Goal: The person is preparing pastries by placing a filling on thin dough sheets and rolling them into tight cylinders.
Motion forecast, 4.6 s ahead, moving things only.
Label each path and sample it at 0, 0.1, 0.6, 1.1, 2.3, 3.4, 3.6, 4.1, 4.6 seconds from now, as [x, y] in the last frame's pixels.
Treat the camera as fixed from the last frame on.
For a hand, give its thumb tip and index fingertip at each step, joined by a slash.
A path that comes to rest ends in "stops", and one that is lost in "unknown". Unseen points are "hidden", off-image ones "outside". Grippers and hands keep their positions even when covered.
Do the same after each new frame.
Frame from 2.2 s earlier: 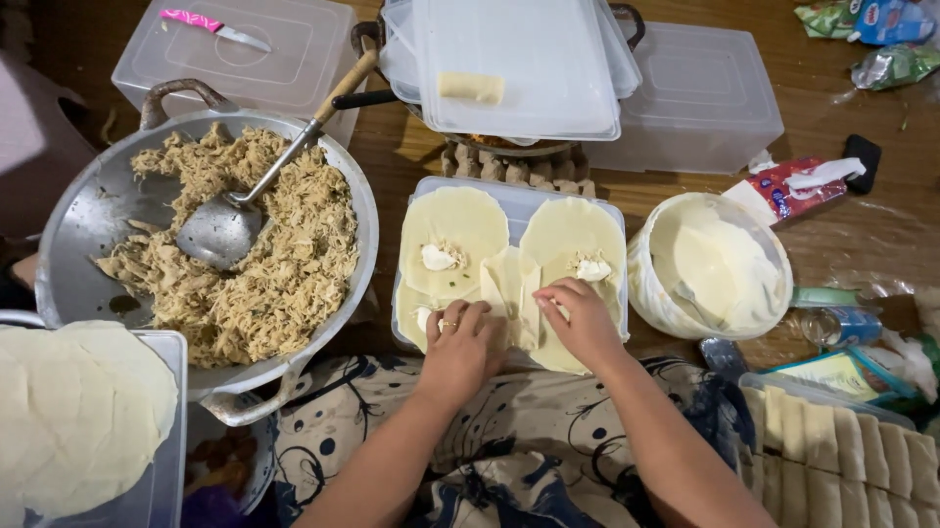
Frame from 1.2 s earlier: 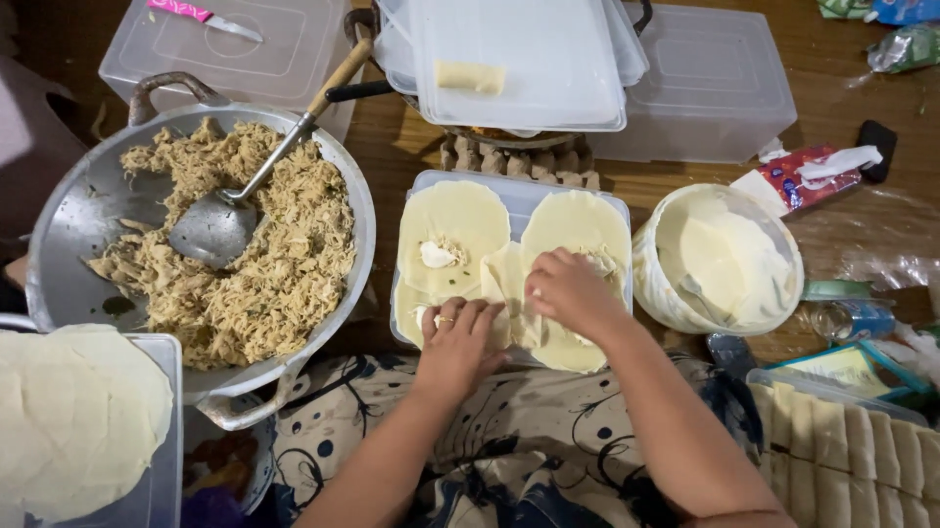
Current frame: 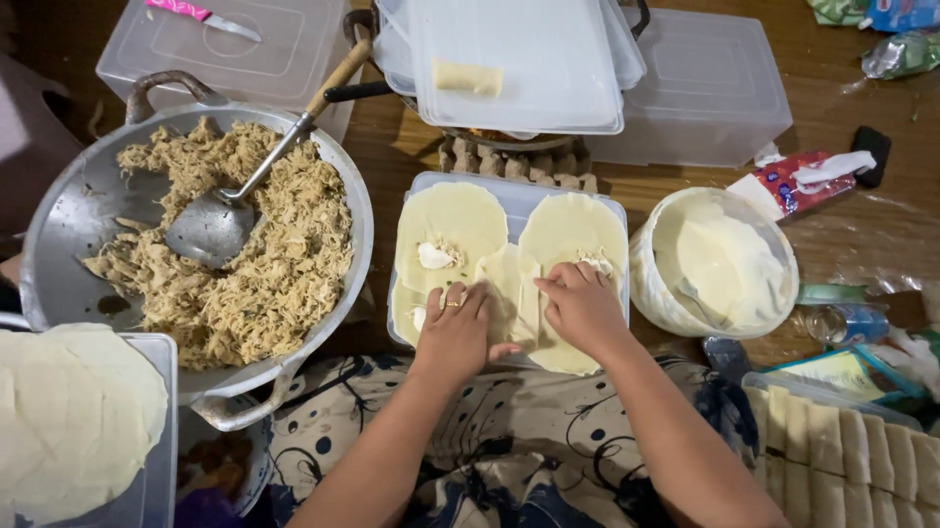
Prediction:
filled dough sheet (pastry roll): [508, 293] [509, 294] [509, 288] [511, 276] [515, 254] [489, 265] [488, 264] [517, 252] [511, 38]
left hand: [494, 339]/[494, 317] [492, 339]/[492, 317] [502, 319]/[494, 310] [489, 290]/[491, 277] [495, 259]/[497, 244] [411, 247]/[507, 231] [403, 248]/[501, 228] [444, 254]/[505, 235] [418, 212]/[398, 181]
right hand: [523, 344]/[523, 319] [523, 343]/[523, 320] [532, 328]/[529, 312] [543, 291]/[536, 284] [542, 272]/[531, 249] [498, 302]/[490, 236] [482, 318]/[489, 233] [520, 281]/[529, 237] [509, 75]/[511, 21]

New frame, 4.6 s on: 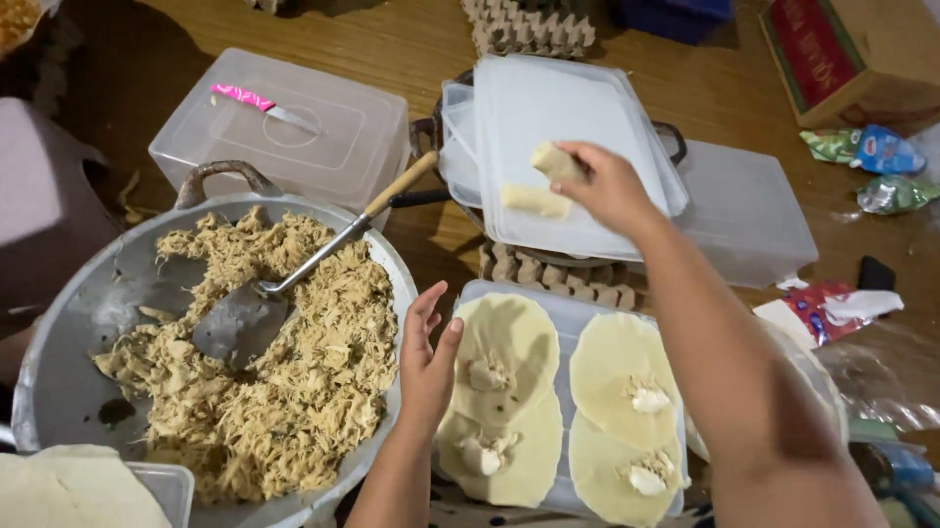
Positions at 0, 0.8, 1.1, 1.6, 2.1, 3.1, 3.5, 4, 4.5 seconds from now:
filled dough sheet (pastry roll): [557, 163] [520, 171] stops
filled dough sheet (pastry roll): [502, 356] [502, 356] [488, 340] [491, 334] [489, 325] [506, 330] [499, 324] stops
left hand: [459, 322]/[441, 288] [438, 345]/[431, 339] [454, 388]/[446, 385] [459, 354]/[456, 354] [450, 337]/[454, 332] [475, 364]/[482, 356] [474, 372]/[485, 340] [483, 375]/[492, 335] [462, 363]/[471, 343]
right hand: [553, 195]/[559, 149] [521, 258]/[523, 240] [506, 401]/[501, 395] [506, 390]/[505, 386] [472, 373]/[470, 353] [539, 378]/[538, 375] [508, 358]/[504, 354] [515, 360]/[506, 343] [489, 371]/[492, 346]

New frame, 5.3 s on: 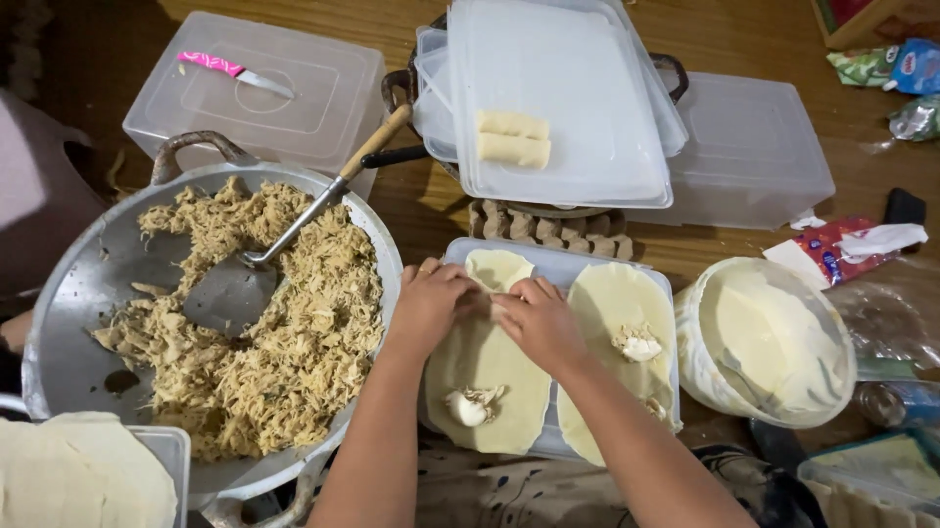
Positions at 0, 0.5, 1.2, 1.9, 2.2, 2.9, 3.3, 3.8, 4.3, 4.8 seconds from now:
filled dough sheet (pastry roll): [493, 282] [499, 278] [520, 261] [560, 357] [551, 351] [557, 325] [592, 180] [572, 168] [580, 181] [580, 181]
left hand: [469, 307]/[472, 293] [485, 275]/[478, 276] [498, 266]/[508, 244] [494, 327]/[559, 327] [473, 335]/[562, 316] [513, 331]/[546, 306] [477, 307]/[484, 285] [442, 286]/[447, 269] [436, 415]/[434, 406] [435, 402]/[441, 387]
right hand: [503, 319]/[495, 301] [516, 288]/[506, 280] [529, 275]/[526, 250] [543, 443]/[570, 326] [532, 382]/[567, 313] [560, 355]/[559, 306] [583, 206]/[589, 170] [572, 193]/[573, 152] [471, 468]/[472, 446] [502, 402]/[503, 395]

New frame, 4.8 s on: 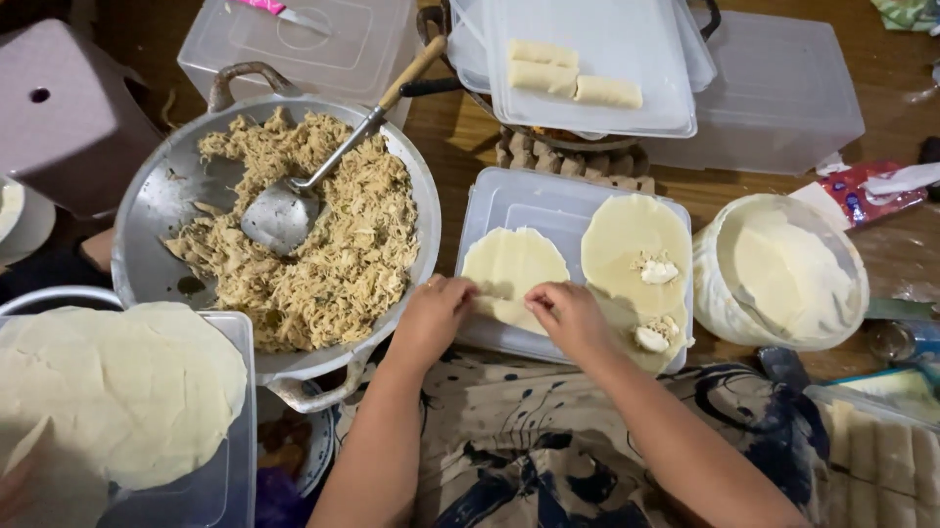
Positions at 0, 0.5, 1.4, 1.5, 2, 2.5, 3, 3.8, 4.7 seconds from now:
filled dough sheet (pastry roll): [514, 277] [513, 275] [534, 285] [532, 286] [517, 275] [519, 279] [522, 275] stops
left hand: [470, 305]/[475, 292] [458, 295]/[464, 284] [485, 319]/[492, 318] [484, 316]/[500, 309] [488, 324]/[497, 296] [507, 343]/[521, 308] [490, 329]/[494, 288] [496, 316]/[495, 297] [502, 297]/[501, 277]
right hand: [530, 307]/[530, 301] [495, 312]/[490, 302] [557, 332]/[560, 331] [549, 324]/[550, 320] [515, 325]/[515, 305] [547, 272]/[558, 279] [508, 331]/[515, 302] [514, 317]/[517, 306] [524, 304]/[525, 288]

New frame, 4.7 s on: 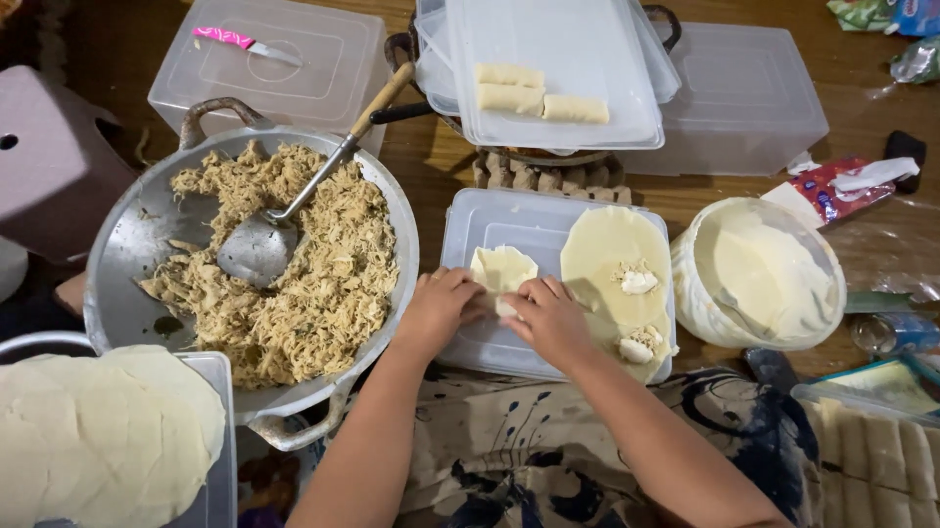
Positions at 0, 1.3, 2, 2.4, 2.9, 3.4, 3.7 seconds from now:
filled dough sheet (pastry roll): [501, 285] [516, 262] [563, 313] [623, 323] [614, 331] [606, 103] [588, 96]
left hand: [483, 313]/[482, 292] [495, 249]/[501, 244] [516, 293]/[587, 287] [604, 342]/[666, 313] [640, 342]/[633, 331] [539, 286]/[541, 263] [539, 276]/[542, 258]
right hand: [505, 318]/[504, 302] [531, 281]/[531, 253] [594, 407]/[601, 304] [654, 373]/[684, 313] [620, 363]/[624, 319] [601, 122]/[607, 78] [581, 104]/[569, 81]

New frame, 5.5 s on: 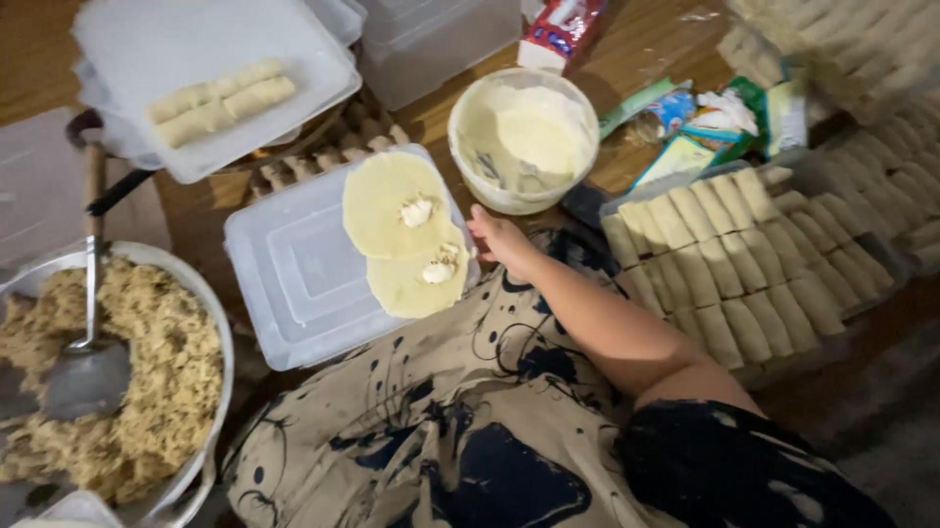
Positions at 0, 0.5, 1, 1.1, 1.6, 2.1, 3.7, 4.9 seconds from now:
right hand: [474, 202]/[466, 222] [475, 215]/[470, 239] [469, 232]/[467, 257] [455, 233]/[465, 243] [343, 231]/[258, 163] [418, 206]/[407, 207] [670, 72]/[667, 19] [646, 88]/[636, 32]

